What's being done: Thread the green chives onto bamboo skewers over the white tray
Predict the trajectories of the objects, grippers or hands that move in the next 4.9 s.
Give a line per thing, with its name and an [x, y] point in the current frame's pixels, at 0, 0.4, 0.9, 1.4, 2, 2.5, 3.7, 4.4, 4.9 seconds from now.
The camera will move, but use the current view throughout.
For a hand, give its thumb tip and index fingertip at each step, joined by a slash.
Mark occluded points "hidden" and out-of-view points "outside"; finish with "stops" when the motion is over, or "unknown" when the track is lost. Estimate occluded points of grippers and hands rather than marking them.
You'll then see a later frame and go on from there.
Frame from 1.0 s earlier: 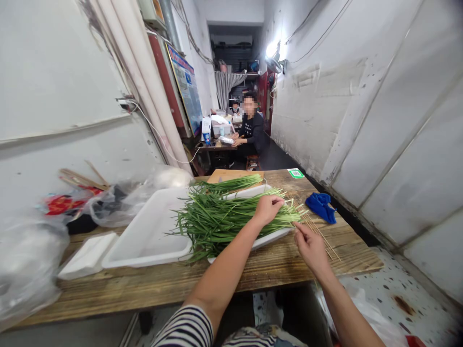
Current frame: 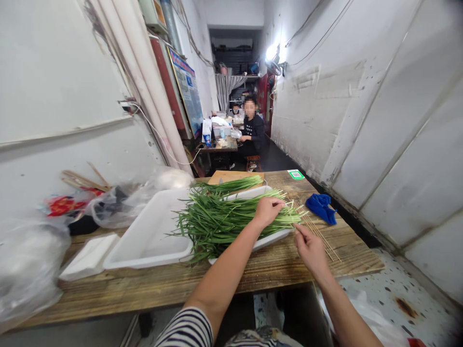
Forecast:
left hand: [284, 205]/[286, 205] [283, 209]/[287, 210] [275, 214]/[277, 213] [280, 205]/[282, 207] [282, 205]/[285, 204] [283, 204]/[285, 204] [283, 206]/[285, 205] [283, 206]/[286, 206] [279, 209]/[281, 210]

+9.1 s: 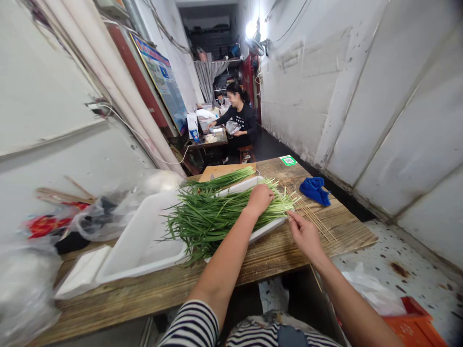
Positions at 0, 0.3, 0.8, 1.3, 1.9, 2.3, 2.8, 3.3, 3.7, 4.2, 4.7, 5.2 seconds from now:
bamboo skewer threaded with green chives: [275, 209] [275, 209] [275, 209] [275, 209] [275, 210] [275, 209] [274, 209] [274, 210] [264, 193] [266, 149] [286, 125] [281, 77]
left hand: [274, 197]/[275, 199] [275, 194]/[278, 194] [275, 195]/[279, 194] [276, 196]/[278, 196] [275, 195]/[278, 194] [276, 196]/[278, 195] [276, 201]/[281, 201] [270, 200]/[270, 202] [266, 205]/[265, 187] [247, 181]/[245, 170] [234, 199]/[232, 190] [223, 206]/[226, 179]
right hand: [290, 219]/[284, 212] [291, 219]/[285, 212] [291, 219]/[284, 212] [290, 219]/[284, 212] [291, 220]/[284, 212] [291, 219]/[284, 212] [290, 218]/[284, 211] [290, 223]/[284, 214] [284, 201]/[277, 191] [292, 154]/[285, 145] [329, 106]/[322, 102] [309, 43]/[298, 40]

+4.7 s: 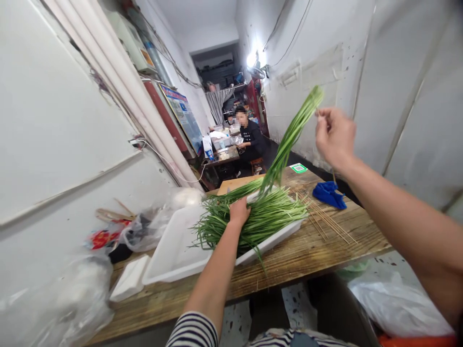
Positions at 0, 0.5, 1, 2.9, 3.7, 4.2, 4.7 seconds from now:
bamboo skewer threaded with green chives: [289, 138] [279, 106] [276, 202] [293, 216] [294, 216] [295, 215] [303, 215]
left hand: [251, 207]/[249, 199] [242, 213]/[242, 189] [257, 176]/[258, 171] [237, 207]/[230, 206] [232, 205]/[231, 205] [272, 193]/[273, 195] [304, 195]/[305, 192]
right hand: [322, 119]/[317, 117] [295, 83]/[287, 82] [301, 196]/[297, 195] [318, 212]/[321, 223] [319, 214]/[322, 223] [320, 213]/[326, 226] [323, 215]/[328, 230]

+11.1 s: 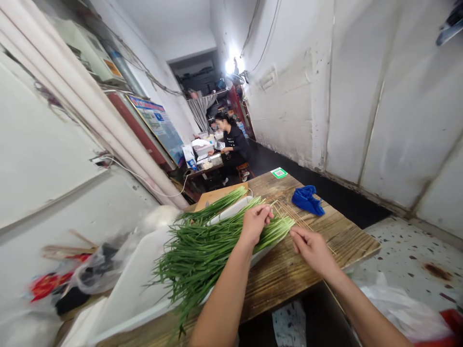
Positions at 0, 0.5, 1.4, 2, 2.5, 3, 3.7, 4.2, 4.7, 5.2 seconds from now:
bamboo skewer threaded with green chives: [273, 231] [275, 231] [275, 231] [275, 232] [271, 236] [275, 241] [272, 232] stops
left hand: [272, 207]/[274, 209] [273, 205]/[275, 205] [272, 207]/[274, 203] [277, 216]/[282, 214] [257, 216]/[260, 218] [255, 226]/[266, 227] [269, 212]/[272, 212] [272, 218]/[280, 217] [270, 227]/[275, 225] [272, 211]/[274, 208]
right hand: [291, 232]/[296, 248] [291, 232]/[297, 249] [291, 233]/[297, 249] [291, 232]/[297, 248] [295, 240]/[295, 248] [299, 247]/[303, 260] [292, 231]/[301, 249] [293, 232]/[302, 250] [294, 235]/[303, 253] [293, 236]/[301, 253]

